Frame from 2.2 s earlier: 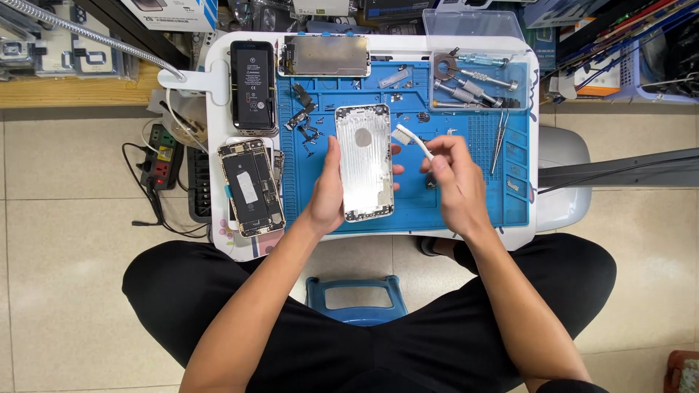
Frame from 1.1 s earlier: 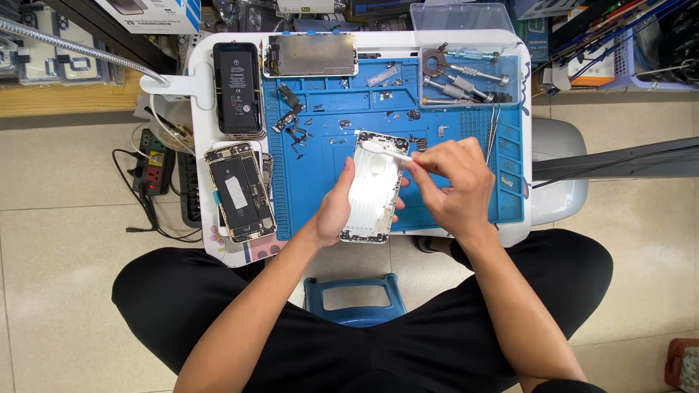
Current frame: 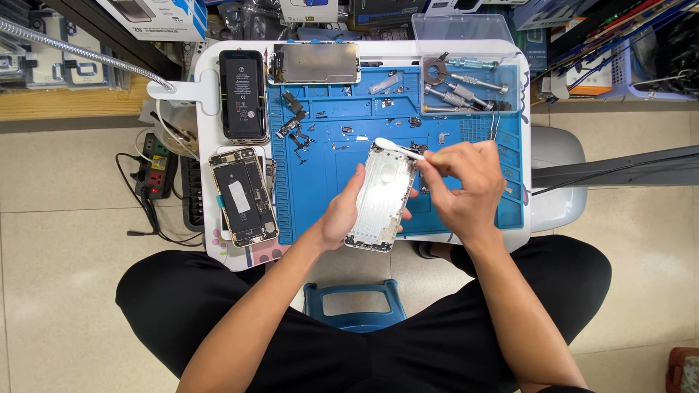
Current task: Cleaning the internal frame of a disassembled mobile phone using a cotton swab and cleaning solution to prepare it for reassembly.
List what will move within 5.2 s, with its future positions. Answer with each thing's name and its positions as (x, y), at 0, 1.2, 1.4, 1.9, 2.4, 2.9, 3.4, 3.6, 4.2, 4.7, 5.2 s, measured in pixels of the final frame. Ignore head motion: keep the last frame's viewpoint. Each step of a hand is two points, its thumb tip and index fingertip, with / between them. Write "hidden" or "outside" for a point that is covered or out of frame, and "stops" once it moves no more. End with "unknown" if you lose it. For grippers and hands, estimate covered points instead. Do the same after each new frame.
silver phone back housing: (381, 199) (373, 193) (369, 184) (366, 179) (359, 174) stops
white cleaning toothbrush: (417, 157) (415, 155) (403, 171) (427, 147) (407, 174) (424, 154) (413, 166) (421, 154) (412, 175) (430, 151) (413, 173)
left hand: (362, 154)/(412, 184) (350, 153)/(403, 177) (343, 150)/(398, 174) (340, 141)/(397, 164) (335, 142)/(384, 151) (334, 141)/(384, 153) (336, 144)/(384, 152) (333, 143)/(383, 154) (339, 148)/(378, 150) stops

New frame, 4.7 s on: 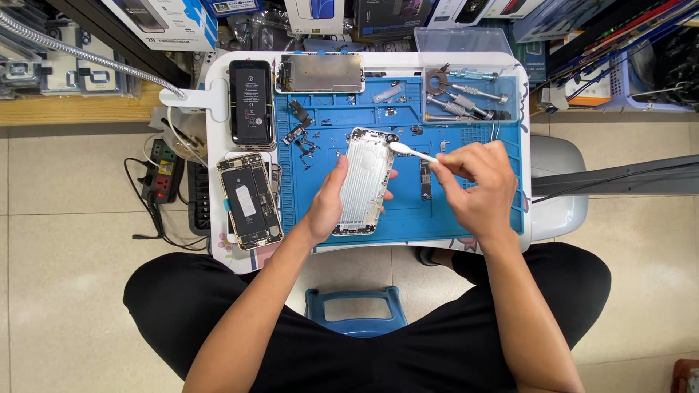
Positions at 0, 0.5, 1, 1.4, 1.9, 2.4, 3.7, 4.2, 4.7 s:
silver phone back housing: (364, 182) (361, 180) (361, 182) (361, 180) (358, 179) (359, 179) (364, 187) (365, 183) (346, 172)
white cleaning toothbrush: (430, 159) (414, 180) (422, 161) (425, 160) (407, 184) (420, 167) (389, 179) (386, 180) (375, 188)
left hand: (343, 152)/(387, 160) (345, 155)/(384, 161) (340, 155)/(385, 162) (344, 153)/(384, 159) (344, 154)/(380, 160) (345, 152)/(383, 160) (342, 181)/(369, 152) (346, 180)/(361, 147) (328, 170)/(338, 137)
right hand: (431, 163)/(432, 165) (420, 178)/(423, 179) (424, 165)/(427, 166) (424, 162)/(427, 167) (413, 181)/(415, 183) (425, 171)/(425, 173) (389, 187)/(389, 190) (387, 188)/(385, 194) (377, 195)/(376, 204)

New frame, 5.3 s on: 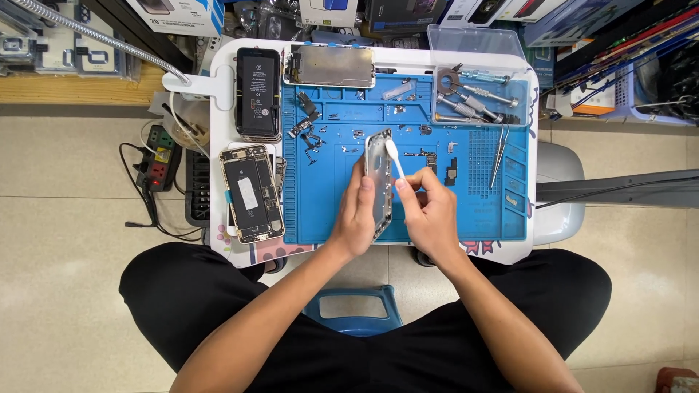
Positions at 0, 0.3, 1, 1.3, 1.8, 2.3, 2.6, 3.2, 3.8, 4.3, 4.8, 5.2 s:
silver phone back housing: (378, 184) (345, 159) (374, 181) (329, 149) (341, 156) (384, 191) (376, 188) (382, 189) (391, 195) (395, 203) (390, 200) (389, 201)
white cleaning toothbrush: (401, 174) (378, 192) (398, 176) (374, 198) (381, 193) (410, 170) (406, 173) (408, 169) (418, 173) (425, 168) (421, 171) (425, 164)
left hand: (361, 175)/(374, 143) (323, 157)/(334, 121) (358, 177)/(370, 144) (302, 150)/(315, 109) (316, 158)/(321, 120) (364, 182)/(385, 158) (352, 172)/(380, 155) (366, 173)/(395, 162) (391, 187)/(401, 169) (400, 199)/(393, 150) (393, 200)/(388, 155) (392, 196)/(389, 155)
right hand: (401, 183)/(398, 191) (381, 198)/(380, 208) (400, 185)/(396, 197) (376, 205)/(378, 217) (384, 198)/(383, 211) (413, 175)/(409, 188) (406, 177)/(405, 191) (414, 170)/(412, 178) (424, 169)/(423, 165) stops

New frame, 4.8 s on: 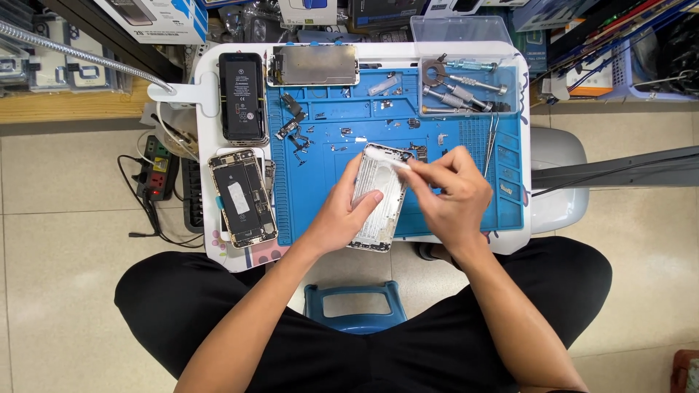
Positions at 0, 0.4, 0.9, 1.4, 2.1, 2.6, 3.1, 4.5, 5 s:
silver phone back housing: (378, 198) (378, 199) (374, 194) (374, 195) (362, 182) (360, 174) (348, 169) (367, 173) (379, 180)
white cleaning toothbrush: (405, 166) (409, 159) (392, 178) (415, 160) (395, 170) (366, 203) (412, 182) (425, 179) (434, 180)
left hand: (380, 197)/(374, 152) (380, 193)/(374, 152) (375, 190)/(370, 153) (372, 186)/(370, 150) (325, 163)/(344, 140) (324, 156)/(342, 136) (346, 158)/(347, 149) (362, 166)/(358, 165) (350, 166)/(369, 168)
right hand: (406, 166)/(409, 160) (405, 162)/(411, 157) (394, 174)/(399, 169) (411, 163)/(415, 158) (394, 173)/(396, 173) (373, 197)/(371, 198) (380, 189)/(386, 179) (403, 172)/(403, 180) (412, 165)/(409, 163)

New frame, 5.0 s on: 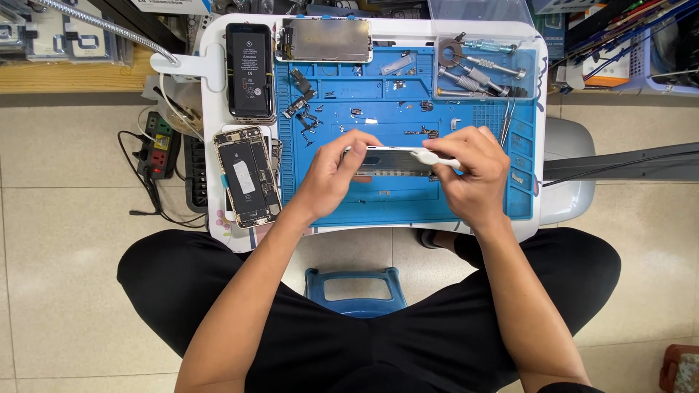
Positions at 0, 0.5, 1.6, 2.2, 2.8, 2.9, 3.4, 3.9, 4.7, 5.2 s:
silver phone back housing: (391, 162) (380, 156) (367, 147) stops
white cleaning toothbrush: (449, 163) (415, 153) (376, 167) (385, 163) (379, 165) (390, 162) (412, 159) (432, 158) (422, 159) (405, 172)
left hand: (363, 145)/(381, 149) (356, 138)/(366, 142) (332, 161)/(344, 131) (328, 156)/(340, 134) (328, 157)/(332, 139) stops
right hand: (426, 147)/(424, 145) (407, 142)/(402, 142) (394, 169)/(384, 173) (402, 163)/(391, 168) (400, 167)/(391, 169) (408, 165)/(400, 167) (425, 163)/(420, 162) (439, 164)/(434, 163) (431, 165)/(427, 163) (415, 176)/(409, 174)

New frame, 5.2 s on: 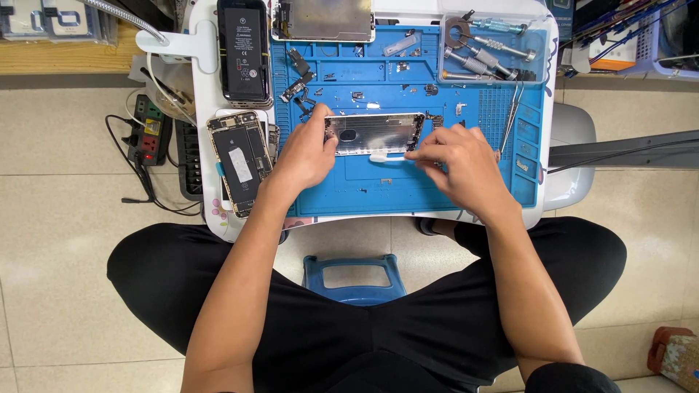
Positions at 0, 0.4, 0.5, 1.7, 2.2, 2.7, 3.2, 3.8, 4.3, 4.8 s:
white cleaning toothbrush: (408, 158) (397, 150) (415, 147) (419, 150) (429, 149) (425, 151) (449, 144) (451, 126) (443, 150) (455, 125)
right hand: (419, 163)/(413, 160) (413, 155)/(407, 161) (425, 153)/(421, 159) (433, 155)/(424, 159) (441, 157)/(433, 160) (435, 158)/(427, 161) (464, 150)/(452, 148) (462, 134)/(452, 133) (455, 146)/(447, 148) (465, 133)/(455, 132)

